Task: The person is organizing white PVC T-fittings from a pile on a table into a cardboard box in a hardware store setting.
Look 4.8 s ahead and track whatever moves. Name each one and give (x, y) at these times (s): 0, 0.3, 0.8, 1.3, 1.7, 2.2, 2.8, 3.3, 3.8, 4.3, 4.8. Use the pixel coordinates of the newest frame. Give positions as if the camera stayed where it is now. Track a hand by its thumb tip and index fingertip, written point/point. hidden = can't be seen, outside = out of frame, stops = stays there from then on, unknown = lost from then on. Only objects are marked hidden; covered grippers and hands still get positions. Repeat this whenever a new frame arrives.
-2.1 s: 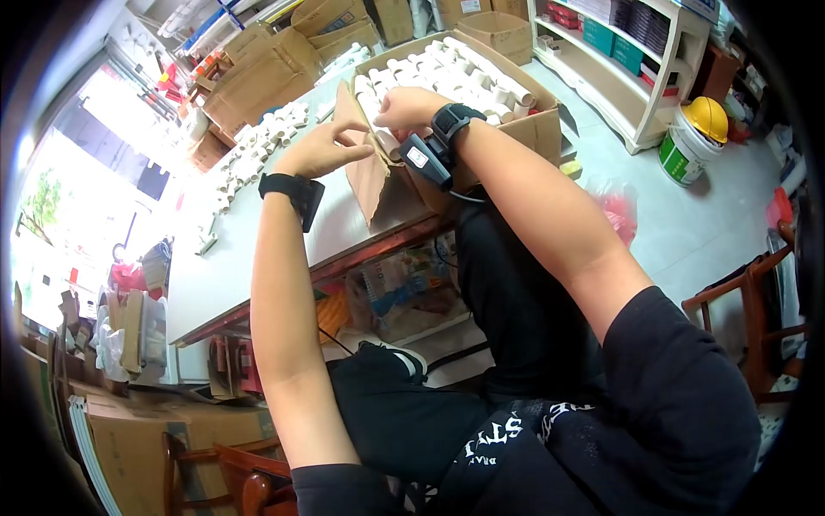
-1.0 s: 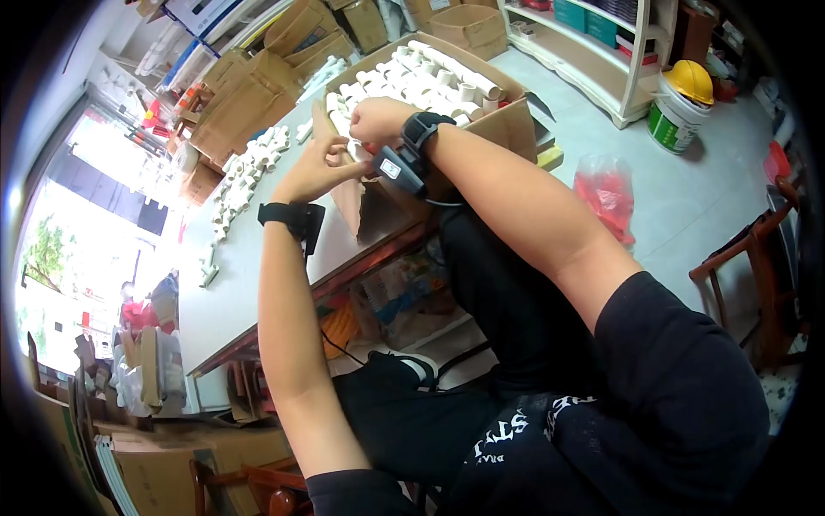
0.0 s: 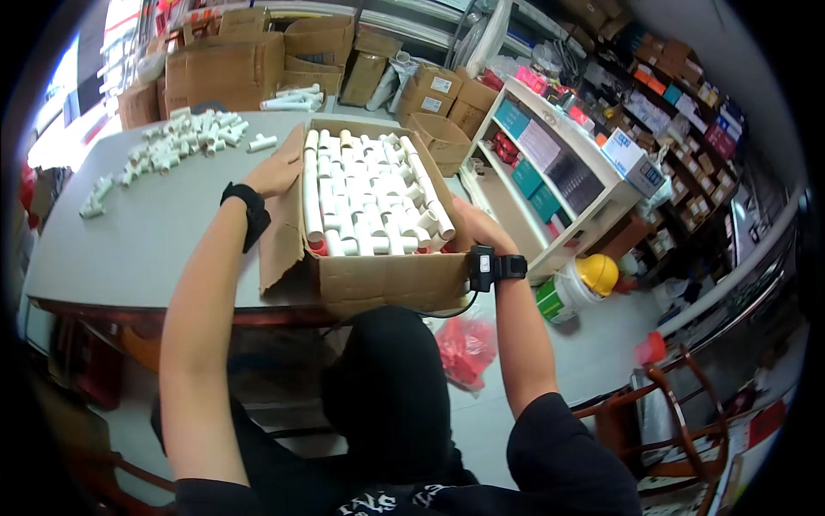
open cardboard box of fittings: (376, 213) (371, 213) (372, 218) (375, 216) (380, 223) (379, 227) (375, 234) (375, 228) (361, 217) stops
left hand: (305, 161)/(308, 150) (310, 158)/(308, 142) (310, 166)/(306, 162) (308, 169)/(304, 165) (311, 167)/(305, 154) (313, 178)/(300, 164) (312, 180)/(311, 166) (315, 181)/(304, 166) (301, 187)/(291, 174) (240, 163)/(239, 169) (185, 196)/(189, 202)
right hand: (437, 228)/(430, 203) (441, 201)/(428, 193) (443, 203)/(428, 199) (448, 203)/(441, 193) (449, 203)/(442, 195) (455, 209)/(446, 198) (448, 208)/(440, 199) (457, 208)/(449, 205) (421, 141)/(420, 151) (144, 43)/(147, 57) (317, 80)/(322, 89)

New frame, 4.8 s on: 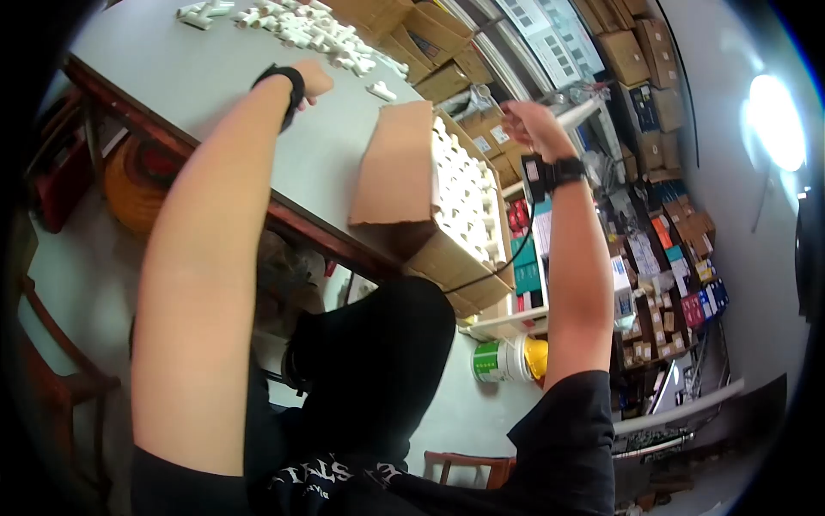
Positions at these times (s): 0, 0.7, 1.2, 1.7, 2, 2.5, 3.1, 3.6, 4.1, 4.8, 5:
white PVC T-fitting: hidden hidden hidden hidden hidden outside (512, 99) (462, 129) (446, 129) stops
left hand: (325, 84)/(318, 91) (297, 64)/(288, 74) (304, 32)/(290, 39) (286, 24)/(283, 32) (295, 22)/(289, 35) (411, 0)/(399, 9) (466, 85)/(453, 89) (401, 120)/(396, 124) (400, 135)/(392, 140) (396, 140)/(385, 146) (388, 139)/(378, 145)
right hand: (510, 103)/(502, 109) (325, 38)/(317, 40) (298, 41)/(294, 43) (292, 31)/(291, 35) (307, 32)/(306, 39) (390, 10)/(392, 17) (518, 105)/(509, 84) (463, 126)/(465, 120) (452, 133)/(450, 125) (456, 137)/(453, 124) (457, 135)/(457, 125)

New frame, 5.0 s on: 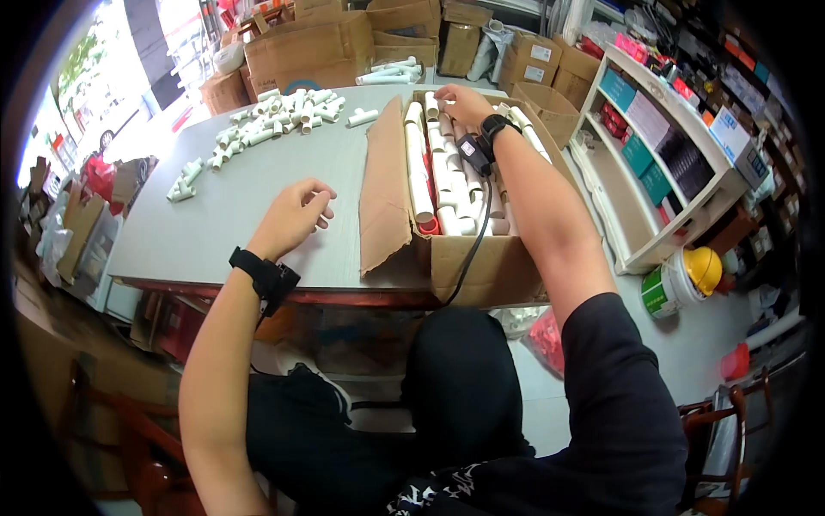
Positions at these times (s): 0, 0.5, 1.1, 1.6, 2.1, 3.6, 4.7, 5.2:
white PVC T-fitting: hidden hidden hidden hidden hidden (425, 87) (483, 72) (465, 96)
left hand: (326, 194)/(331, 200) (267, 161)/(275, 163) (200, 137)/(203, 140) (207, 152)/(209, 150) (218, 158)/(215, 170) (416, 86)/(413, 87) (395, 114)/(393, 111) (392, 134)/(393, 125)
right hand: (442, 104)/(437, 95) (447, 99)/(439, 89) (443, 108)/(442, 92) (456, 97)/(446, 86) (442, 95)/(439, 89) (428, 102)/(424, 92) (481, 67)/(484, 64) (468, 91)/(469, 96)

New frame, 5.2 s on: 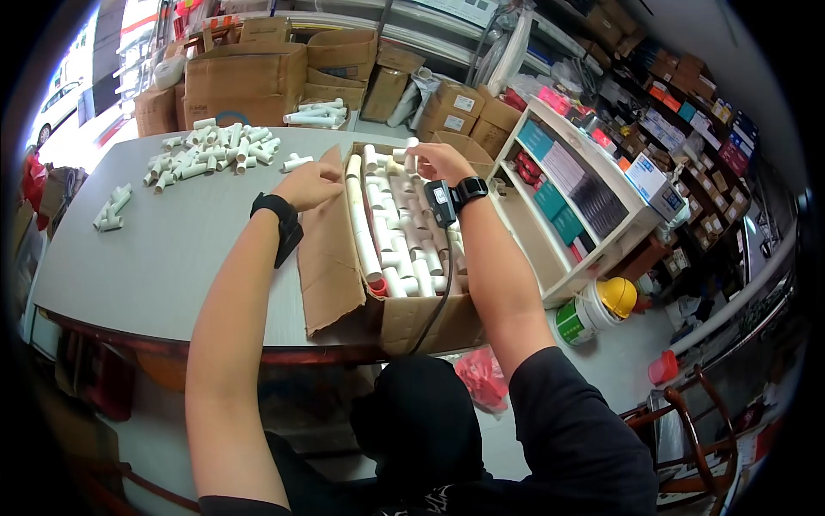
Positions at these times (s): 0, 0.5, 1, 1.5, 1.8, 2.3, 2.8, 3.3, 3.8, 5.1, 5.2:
white PVC T-fitting: (410, 155) (388, 179) (382, 176) (381, 166) (381, 166) (379, 166) stops
white PVC T-fitting: (297, 163) (297, 163) (297, 163) (297, 163) (297, 163) (297, 163) (297, 163) (297, 163) (299, 161) (356, 151) (360, 157)
left hand: (339, 189)/(337, 178) (341, 191)/(336, 180) (342, 191)/(335, 181) (339, 191)/(335, 181) (339, 193)/(336, 182) (338, 194)/(336, 184) (331, 191)/(333, 184) (279, 186)/(277, 187) (289, 182)/(294, 170) (356, 153)/(345, 152) (357, 159)/(350, 157)
right hand: (412, 149)/(412, 154) (384, 167)/(389, 170) (383, 166)/(388, 164) (373, 169)/(370, 153) (373, 172)/(371, 160) (373, 171)/(372, 160) (372, 171)/(371, 158) (375, 162)/(374, 155) (379, 145)/(376, 145) (365, 165)/(363, 145) (368, 172)/(364, 149)

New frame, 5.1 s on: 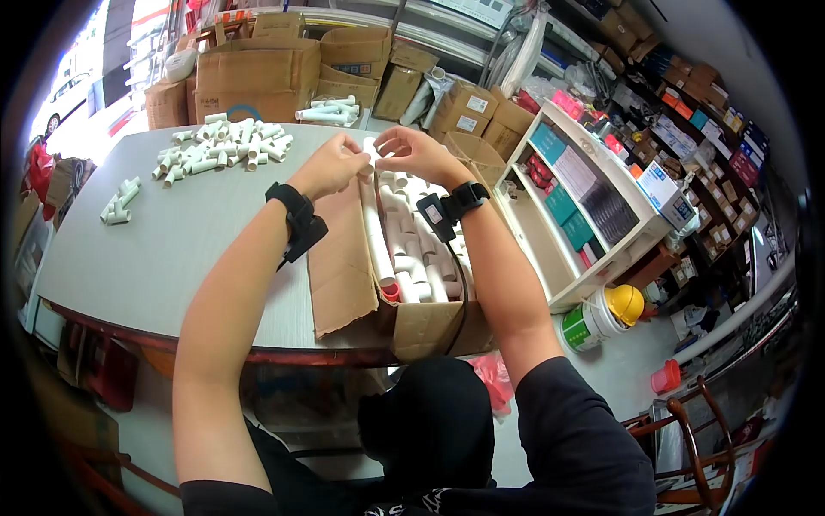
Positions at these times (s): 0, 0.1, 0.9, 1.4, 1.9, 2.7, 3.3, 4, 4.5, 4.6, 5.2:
white PVC T-fitting: (371, 152) (375, 158) (390, 194) (390, 193) (390, 191) (390, 192) (390, 192) hidden hidden hidden (394, 194)
left hand: (372, 155)/(361, 152) (373, 161)/(365, 158) (372, 169)/(366, 173) (368, 168)/(363, 175) (360, 167)/(355, 173) (359, 165)/(353, 171) (353, 163)/(347, 172) (307, 168)/(305, 173) (316, 157)/(314, 163) (315, 158)/(313, 165) (292, 145)/(291, 152)
right hand: (380, 167)/(379, 146) (383, 174)/(379, 150) (405, 199)/(400, 181) (405, 197)/(407, 185) (403, 194)/(411, 183) (399, 192)/(410, 180) (406, 186)/(411, 168) (406, 207)/(397, 159) (405, 207)/(397, 180) (404, 207)/(397, 180) (407, 197)/(399, 170)

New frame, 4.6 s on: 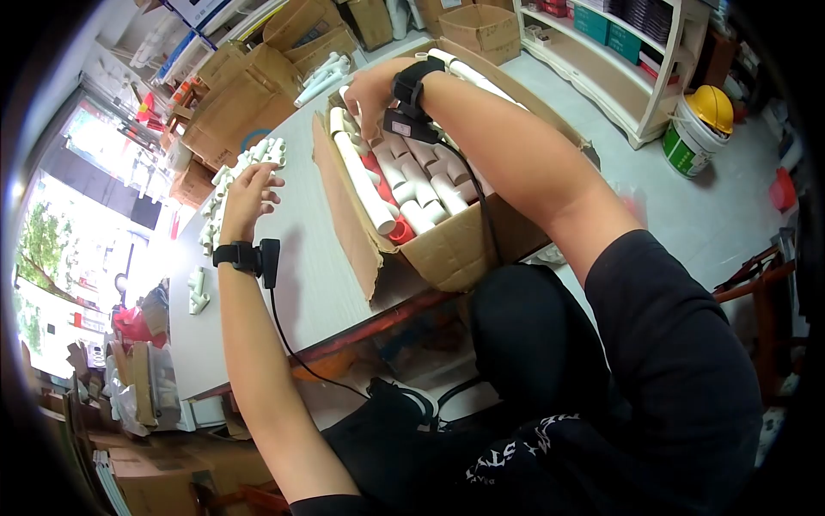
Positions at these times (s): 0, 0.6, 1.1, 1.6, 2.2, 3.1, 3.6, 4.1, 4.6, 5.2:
white PVC T-fitting: hidden hidden hidden hidden (264, 175) (237, 171) (310, 106) (379, 115) (387, 135) (385, 135)
left hand: (267, 165)/(276, 168) (242, 175)/(252, 176) (219, 208)/(229, 208) (231, 203)/(237, 203) (267, 179)/(263, 178) (243, 168)/(240, 165) (308, 129)/(318, 110) (343, 153)/(332, 137) (357, 155)/(346, 149) (357, 151)/(347, 147)
right hand: (376, 138)/(362, 115) (377, 125)/(360, 103) (370, 117)/(353, 98) (337, 95)/(349, 87) (318, 104)/(329, 98) (323, 87)/(328, 87) (300, 102)/(318, 110) (360, 117)/(367, 114) (373, 122)/(380, 118) (369, 121)/(383, 120)

